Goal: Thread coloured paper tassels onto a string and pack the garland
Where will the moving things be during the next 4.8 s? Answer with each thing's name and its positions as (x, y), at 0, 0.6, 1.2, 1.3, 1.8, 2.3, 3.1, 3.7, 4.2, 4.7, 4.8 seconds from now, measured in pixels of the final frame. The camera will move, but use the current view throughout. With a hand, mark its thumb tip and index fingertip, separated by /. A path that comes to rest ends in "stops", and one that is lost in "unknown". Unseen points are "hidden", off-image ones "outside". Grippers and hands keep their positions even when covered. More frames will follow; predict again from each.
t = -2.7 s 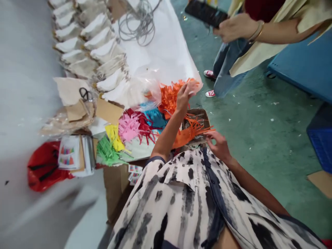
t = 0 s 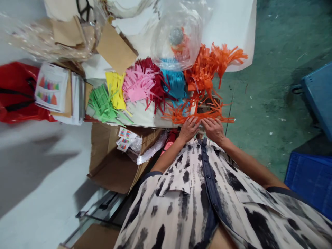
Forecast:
left hand: (199, 129)/(202, 120) (192, 126)/(196, 123) (196, 124)/(199, 119) (197, 122)/(198, 119) (192, 119)/(191, 119) (189, 116)/(187, 117) (195, 119)/(199, 117) (186, 124)/(190, 118) (197, 119)/(199, 117) (196, 117)/(196, 116) (195, 117)/(195, 116)
right hand: (207, 126)/(201, 120) (207, 123)/(204, 123) (203, 121)/(202, 123) (202, 121)/(201, 122) (204, 117)/(205, 117) (203, 114)/(206, 116) (207, 117)/(204, 113) (205, 120)/(200, 114) (204, 118)/(200, 115) (204, 116)/(203, 117) (204, 114)/(205, 116)

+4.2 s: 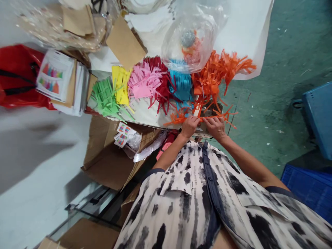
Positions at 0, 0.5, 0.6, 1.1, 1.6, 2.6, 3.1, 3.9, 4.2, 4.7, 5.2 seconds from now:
left hand: (199, 123)/(201, 121) (198, 121)/(199, 120) (197, 121)/(197, 120) (193, 118)/(190, 118) (194, 117)/(191, 118) (197, 121)/(198, 120) (198, 121)/(198, 118) (198, 120)/(197, 117) (197, 118)/(196, 118) (194, 117)/(192, 118) (190, 116)/(189, 116)
right hand: (206, 123)/(203, 119) (206, 120)/(205, 121) (207, 119)/(208, 121) (207, 117)/(208, 119) (210, 116)/(209, 116) (203, 120)/(201, 120) (203, 120)/(202, 120) (204, 118)/(203, 119) (205, 118)/(206, 118) (205, 117)/(206, 118) (210, 116)/(210, 115)

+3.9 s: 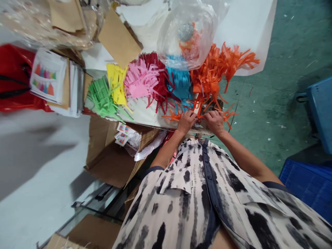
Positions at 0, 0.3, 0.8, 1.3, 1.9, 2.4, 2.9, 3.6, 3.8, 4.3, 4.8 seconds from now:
orange paper tassel: (201, 116) (201, 117) (199, 117) (199, 117) (199, 115) (200, 114) (203, 123) (193, 122) (198, 121) (174, 106) (166, 101)
left hand: (198, 119)/(197, 116) (197, 117)/(196, 116) (193, 116)/(192, 117) (190, 115)/(188, 115) (196, 116)/(197, 118) (199, 111)/(200, 110) (213, 121)/(207, 121) (192, 104)/(190, 104) (204, 114)/(198, 116) (174, 95)/(174, 98) (168, 91)/(170, 91)
right hand: (204, 117)/(203, 117) (205, 117)/(206, 117) (205, 116)/(206, 116) (211, 115)/(211, 114) (202, 115)/(200, 118) (205, 116)/(201, 117) (212, 111)/(208, 112) unknown

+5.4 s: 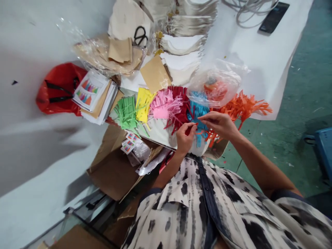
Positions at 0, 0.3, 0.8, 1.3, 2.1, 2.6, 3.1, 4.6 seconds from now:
orange paper tassel: (192, 130) (203, 137) (204, 146) (203, 151) (204, 155) (204, 158) (203, 157) (204, 162)
left hand: (197, 125)/(197, 125) (208, 136)/(207, 135) (210, 146)/(210, 145) (208, 150)/(208, 149) (210, 155)/(210, 154) (210, 158)/(210, 157) (211, 159)/(209, 157) (211, 158)/(209, 154)
right hand: (201, 120)/(198, 118) (211, 133)/(208, 132) (214, 145)/(210, 144) (211, 150)/(209, 148) (211, 155)/(210, 153) (212, 158)/(212, 158) (214, 157)/(213, 155) (215, 162)/(216, 153)

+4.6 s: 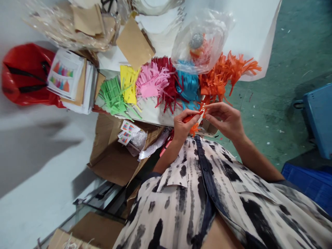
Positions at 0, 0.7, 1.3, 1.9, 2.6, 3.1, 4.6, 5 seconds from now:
orange paper tassel: (194, 121) (194, 118) (197, 120) (198, 120) (198, 118) (199, 122) (219, 117) (283, 47)
left hand: (200, 115)/(199, 115) (205, 116)/(202, 117) (207, 119)/(204, 120) (207, 119)/(207, 120) (210, 118)/(206, 118) (210, 121)/(207, 121) (218, 119)/(215, 123) (208, 101)/(210, 102)
right hand: (204, 117)/(204, 109) (205, 116)/(204, 115) (207, 120)/(208, 118) (207, 121)/(208, 119) (210, 118)/(212, 117) (208, 123)/(210, 120) (246, 101)/(247, 104) (247, 89)/(249, 88)

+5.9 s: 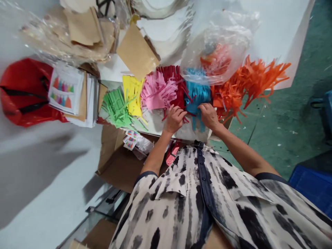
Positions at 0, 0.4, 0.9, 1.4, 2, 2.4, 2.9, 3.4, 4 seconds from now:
blue paper tassel: (197, 102) (196, 101) (196, 102) (195, 102) (192, 97) (198, 107) (237, 159) (237, 159) (248, 145)
left hand: (183, 116)/(189, 112) (183, 121)/(183, 122) (182, 119)/(184, 115) (187, 124)/(191, 123) (178, 102)/(183, 99) (187, 114)/(188, 103) (243, 149)/(227, 150) (227, 146)/(217, 129) (235, 148)/(238, 141)
right hand: (200, 109)/(196, 108) (199, 110)/(197, 111) (200, 107)/(200, 108) (198, 107)/(198, 110) (200, 96)/(200, 97) (219, 108)/(218, 107) (247, 152)/(232, 141) (258, 153)/(252, 144) (251, 154)/(259, 138)

